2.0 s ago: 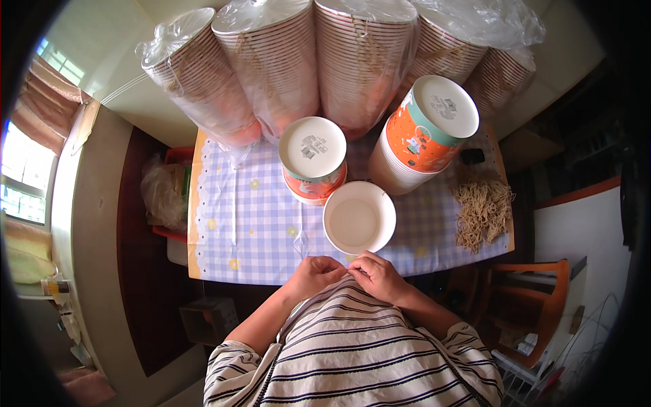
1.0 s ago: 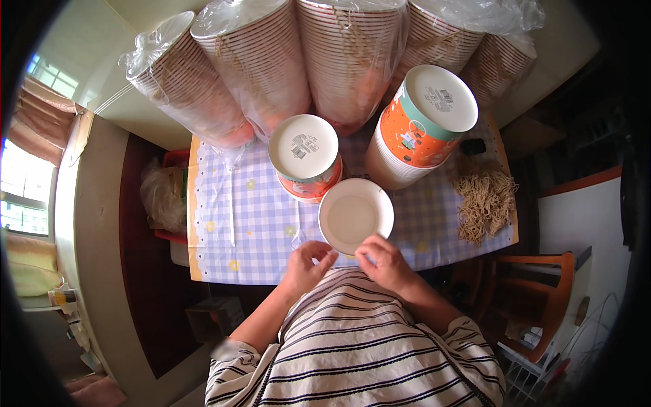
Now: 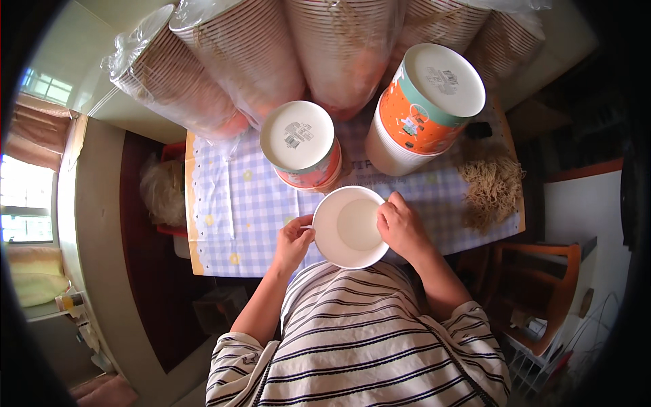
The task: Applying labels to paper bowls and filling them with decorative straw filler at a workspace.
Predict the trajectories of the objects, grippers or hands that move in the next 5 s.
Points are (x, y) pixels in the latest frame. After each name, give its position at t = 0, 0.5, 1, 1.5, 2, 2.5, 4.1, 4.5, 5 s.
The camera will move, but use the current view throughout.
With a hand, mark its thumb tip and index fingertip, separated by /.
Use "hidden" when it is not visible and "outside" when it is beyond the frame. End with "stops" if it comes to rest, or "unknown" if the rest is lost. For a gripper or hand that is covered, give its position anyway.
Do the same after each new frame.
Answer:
paper bowl with white interior: (351, 227) (350, 228) (351, 229) (351, 229) (357, 226) (364, 220) (362, 224) (370, 216) (369, 217)
left hand: (313, 229)/(318, 220) (314, 225)/(314, 219) (316, 224)/(315, 220) (318, 220)/(313, 222) (322, 227)/(318, 224) (319, 230)/(319, 225) (318, 251)/(319, 250) (320, 256)/(323, 255) (320, 249)/(323, 250)
right hand: (381, 215)/(384, 215) (381, 218)/(384, 218) (381, 219)/(385, 219) (381, 219)/(384, 219) (386, 212)/(389, 212) (346, 226)/(347, 224) (328, 252)/(333, 236) (357, 259)/(357, 248) (355, 253)/(356, 239)

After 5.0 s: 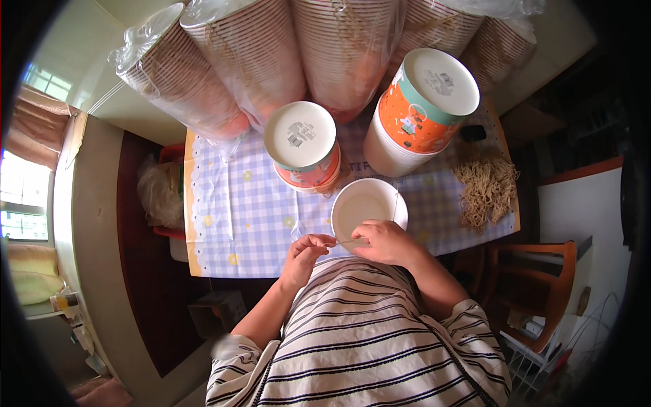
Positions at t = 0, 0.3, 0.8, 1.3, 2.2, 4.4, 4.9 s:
piece of tan twine: (394, 209) (388, 212) (392, 209) (394, 205) (387, 202) (380, 202) (386, 202)
left hand: (321, 248)/(324, 248) (315, 247)/(318, 247) (301, 248)/(304, 241) (316, 259)/(314, 261) (316, 254)/(317, 258) (316, 257)/(314, 257) (308, 260)/(307, 260)
right hand: (356, 251)/(356, 238) (340, 254)/(344, 243) (344, 250)/(349, 243) (347, 247)/(352, 237) (341, 245)/(345, 244) (356, 238)/(346, 228) (361, 236)/(362, 234)

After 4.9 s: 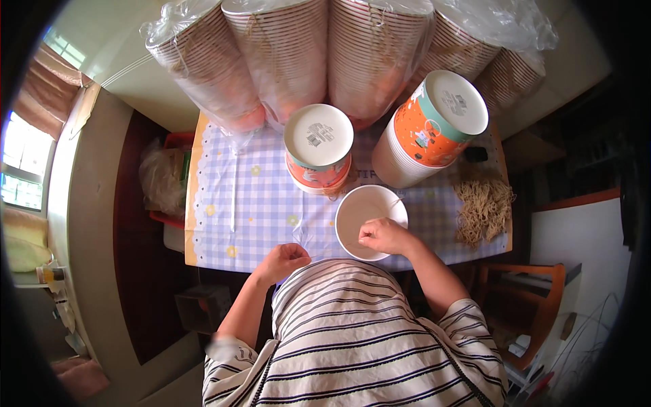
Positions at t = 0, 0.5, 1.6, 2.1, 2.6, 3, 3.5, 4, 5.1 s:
piece of tan twine: (390, 210) (392, 212) (388, 213) (385, 214) (382, 211) (382, 210) (386, 209) (376, 212) (370, 218)
left hand: (308, 259)/(307, 260) (311, 259)/(312, 258) (321, 260)/(320, 260) (333, 249)/(334, 250) (330, 232)/(331, 233) (331, 240)/(334, 240) (327, 239)/(328, 238) (328, 240)/(329, 239) (343, 249)/(342, 247)
right hand: (362, 240)/(363, 239) (358, 243)/(359, 240) (360, 240)/(363, 239) (354, 243)/(352, 240) (341, 237)/(337, 234) (334, 234)/(329, 230) (349, 233)/(348, 226) (338, 243)/(337, 237) (354, 257)/(355, 254)

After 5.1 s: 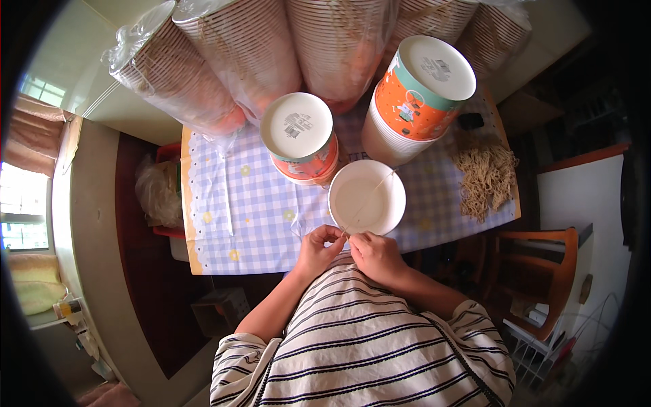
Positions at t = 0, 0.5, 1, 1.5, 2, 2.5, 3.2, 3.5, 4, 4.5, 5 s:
paper bowl with white interior: (366, 198) (361, 191) (360, 185) stops
piece of tan twine: (366, 202) (359, 197) (354, 192) (354, 190) stops
right hand: (354, 245)/(355, 242) (355, 240)/(356, 240) (355, 234)/(355, 232) (354, 230)/(355, 227) (353, 229)/(352, 224) (355, 234)/(357, 225) (354, 234)/(355, 229) (351, 232)/(351, 228) (349, 233)/(344, 232) (350, 231)/(345, 231) (353, 227)/(344, 229)

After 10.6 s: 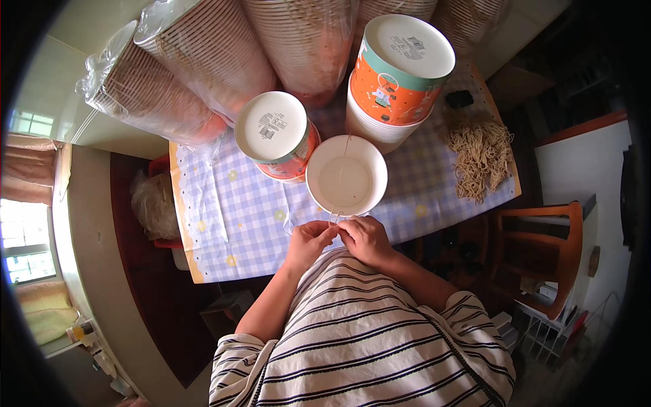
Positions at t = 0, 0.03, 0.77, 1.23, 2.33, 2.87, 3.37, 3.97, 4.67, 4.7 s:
left hand: (333, 226)/(335, 228) (334, 226)/(336, 228) (327, 224)/(330, 228) (327, 224)/(331, 225) (327, 224)/(331, 229) (328, 222)/(329, 227) (328, 226)/(328, 229) (329, 234)/(327, 235) (332, 244)/(329, 247) (332, 245)/(329, 247)

